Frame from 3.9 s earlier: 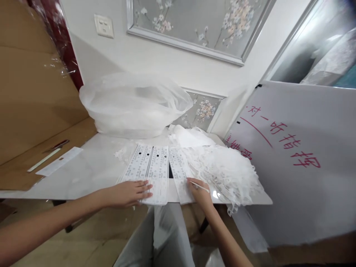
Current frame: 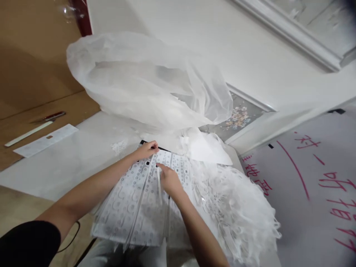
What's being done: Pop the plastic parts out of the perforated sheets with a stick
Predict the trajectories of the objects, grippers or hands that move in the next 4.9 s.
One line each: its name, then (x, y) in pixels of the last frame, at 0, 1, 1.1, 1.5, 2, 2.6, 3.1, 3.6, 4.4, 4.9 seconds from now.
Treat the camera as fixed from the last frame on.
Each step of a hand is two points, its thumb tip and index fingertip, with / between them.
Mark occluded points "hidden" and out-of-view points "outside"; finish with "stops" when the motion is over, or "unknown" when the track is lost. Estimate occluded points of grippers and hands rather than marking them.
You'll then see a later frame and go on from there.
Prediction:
white stick tool: (159, 185) (152, 183) (153, 183) (175, 149) (177, 151) (173, 154) (169, 164) (175, 158) (184, 150) (175, 156)
right hand: (165, 172)/(158, 163) (161, 170)/(159, 167) (162, 168)/(160, 165) (167, 149)/(166, 152) (164, 150)/(163, 152) (163, 151)/(162, 151) (162, 154)/(157, 149) (167, 150)/(163, 147) (172, 151)/(169, 153) (167, 155)/(166, 155)

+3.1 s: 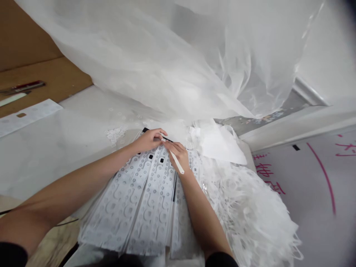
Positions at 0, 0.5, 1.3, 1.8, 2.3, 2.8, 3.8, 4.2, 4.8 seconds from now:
white stick tool: (176, 161) (184, 154) (195, 145) (184, 152) (183, 148) (211, 148) (204, 150) (204, 150) (196, 155)
left hand: (164, 142)/(168, 136) (164, 144)/(168, 138) (164, 143)/(168, 139) (165, 143)/(168, 136) (165, 145)/(168, 139) (171, 143)/(170, 139) (183, 148)/(185, 146) stops
right hand: (168, 148)/(162, 142) (175, 144)/(170, 139) (180, 145)/(177, 146) (174, 149)/(172, 148) (177, 145)/(176, 145) (198, 146)/(194, 148) (191, 150)/(187, 152) stops

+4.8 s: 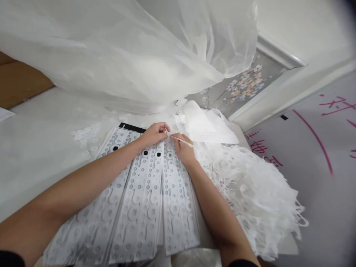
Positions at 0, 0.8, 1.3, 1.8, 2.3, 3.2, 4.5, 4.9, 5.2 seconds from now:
white stick tool: (181, 141) (196, 134) (191, 137) (191, 136) (187, 151) (210, 151) (198, 150) (231, 154) (196, 170)
left hand: (167, 136)/(170, 132) (174, 139)/(170, 138) (174, 138)/(171, 139) (174, 138)/(171, 138) (173, 138)/(171, 138) (173, 138)/(171, 137) (173, 136)/(174, 128) (182, 143)/(181, 142) (178, 204)/(176, 187)
right hand: (174, 137)/(170, 138) (182, 137)/(180, 141) (180, 138)/(177, 139) (182, 135)/(179, 137) (174, 153)/(171, 155) (191, 149)/(188, 149) (190, 148)/(187, 148) (211, 148)/(207, 146) (186, 168)/(182, 168)

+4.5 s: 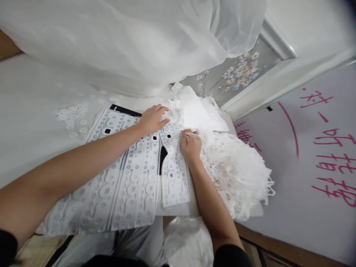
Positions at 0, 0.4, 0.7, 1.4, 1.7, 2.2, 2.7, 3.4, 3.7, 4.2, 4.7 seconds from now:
white stick tool: (192, 135) (223, 138) (190, 153) (189, 153) (188, 152) (188, 152) (185, 157) (179, 156) (195, 154) stops
left hand: (169, 121)/(169, 113) (178, 128)/(177, 127) (173, 182)/(171, 168) (172, 191)/(173, 181) (172, 193)/(173, 175) stops
right hand: (185, 133)/(182, 133) (205, 132)/(202, 132) (182, 151)/(177, 151) (176, 156)/(172, 156) (175, 156)/(172, 156) (175, 157)/(172, 156) (172, 160)/(168, 159) (173, 152)/(170, 153) (188, 152)/(183, 153) (187, 155)/(181, 156) (186, 155)/(182, 156)

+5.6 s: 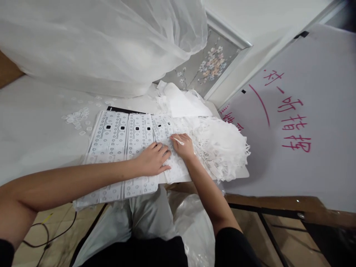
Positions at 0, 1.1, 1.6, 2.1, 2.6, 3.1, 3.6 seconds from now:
white stick tool: (177, 141) (195, 128) (190, 127) (171, 120) (169, 125) (170, 128) (179, 120)
stack of white perforated plastic sheets: (136, 156) (136, 156) (139, 157) (130, 155) (137, 154) (134, 153) (142, 143)
left hand: (170, 167)/(169, 155) (170, 162)/(165, 161) (135, 118)/(132, 116) (116, 117)/(110, 111) (111, 121)/(115, 98) (111, 118)/(119, 109) (120, 113)/(114, 95)
right hand: (172, 139)/(170, 138) (182, 127)/(180, 132) (181, 123)/(177, 128) (169, 114)/(164, 117) (162, 119)/(171, 119) (169, 120)/(175, 119) (183, 109)/(188, 112)

